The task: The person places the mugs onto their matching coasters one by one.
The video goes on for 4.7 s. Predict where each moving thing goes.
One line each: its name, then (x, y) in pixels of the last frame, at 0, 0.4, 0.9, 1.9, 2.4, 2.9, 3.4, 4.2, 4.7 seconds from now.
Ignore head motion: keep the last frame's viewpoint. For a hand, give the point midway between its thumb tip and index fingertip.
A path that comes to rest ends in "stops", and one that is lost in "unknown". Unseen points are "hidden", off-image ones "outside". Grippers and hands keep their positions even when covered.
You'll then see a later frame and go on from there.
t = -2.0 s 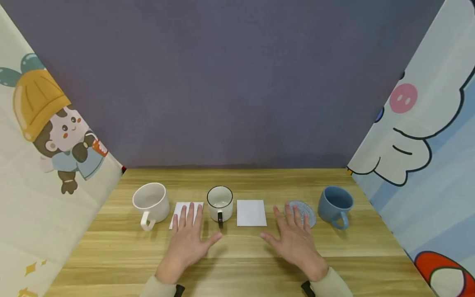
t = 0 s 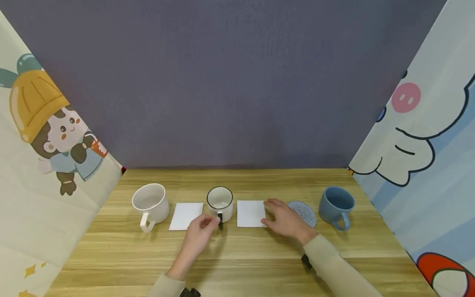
white mug with black rim and handle: (220, 205) (220, 205) (220, 205) (221, 204) (221, 203) (221, 204) (226, 202) (236, 201) (242, 200)
left hand: (219, 222) (221, 221) (221, 220) (226, 219) (226, 218) (225, 219) (230, 217) (241, 216) (247, 215)

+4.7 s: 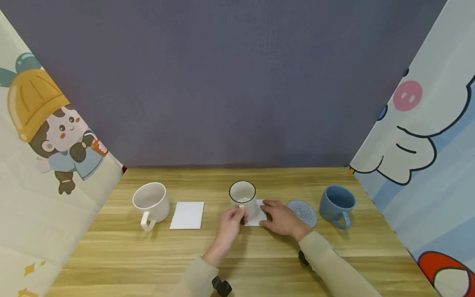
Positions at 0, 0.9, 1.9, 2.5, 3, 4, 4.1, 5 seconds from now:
white mug with black rim and handle: (243, 199) (249, 202) (251, 202) stops
left hand: (248, 214) (254, 218) (257, 219) stops
right hand: (262, 217) (263, 217) (263, 217) (263, 217) (269, 214) (295, 205) (300, 205) (339, 208)

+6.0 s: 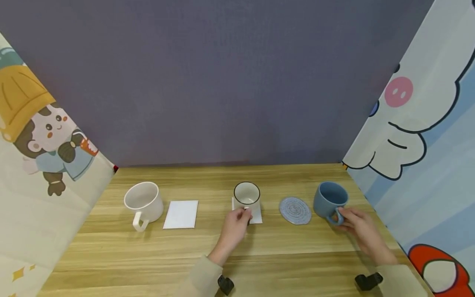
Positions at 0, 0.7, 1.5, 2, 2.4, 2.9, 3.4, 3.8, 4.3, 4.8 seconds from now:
left hand: (253, 216) (253, 216) (252, 211) (279, 209) (290, 207) (293, 204) (293, 206) (291, 209) (291, 212) (290, 215)

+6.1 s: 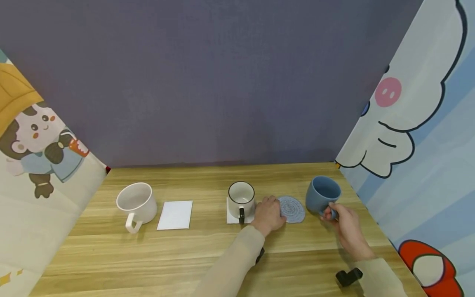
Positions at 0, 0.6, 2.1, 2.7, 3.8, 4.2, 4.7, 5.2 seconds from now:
blue mug: (323, 196) (317, 193) (301, 193) (297, 197) stops
left hand: (284, 214) (284, 214) (284, 214) (284, 215) (284, 215) (287, 213) (290, 209) (292, 208)
right hand: (332, 209) (325, 207) (309, 208) (304, 211) stops

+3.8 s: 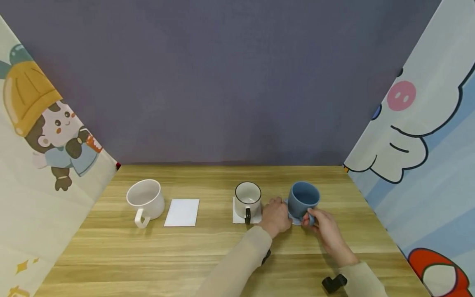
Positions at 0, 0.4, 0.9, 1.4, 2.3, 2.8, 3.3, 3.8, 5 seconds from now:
left hand: (290, 217) (294, 215) (297, 211) (299, 210) (259, 199) (230, 204) (199, 207) (178, 205) (141, 214)

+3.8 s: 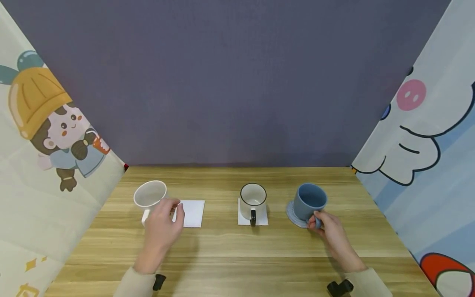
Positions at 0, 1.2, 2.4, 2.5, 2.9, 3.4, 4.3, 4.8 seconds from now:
left hand: (180, 207) (144, 215) (148, 216) stops
right hand: (316, 218) (316, 218) (323, 216) (325, 215) (320, 213) (302, 209) (269, 202) (249, 201)

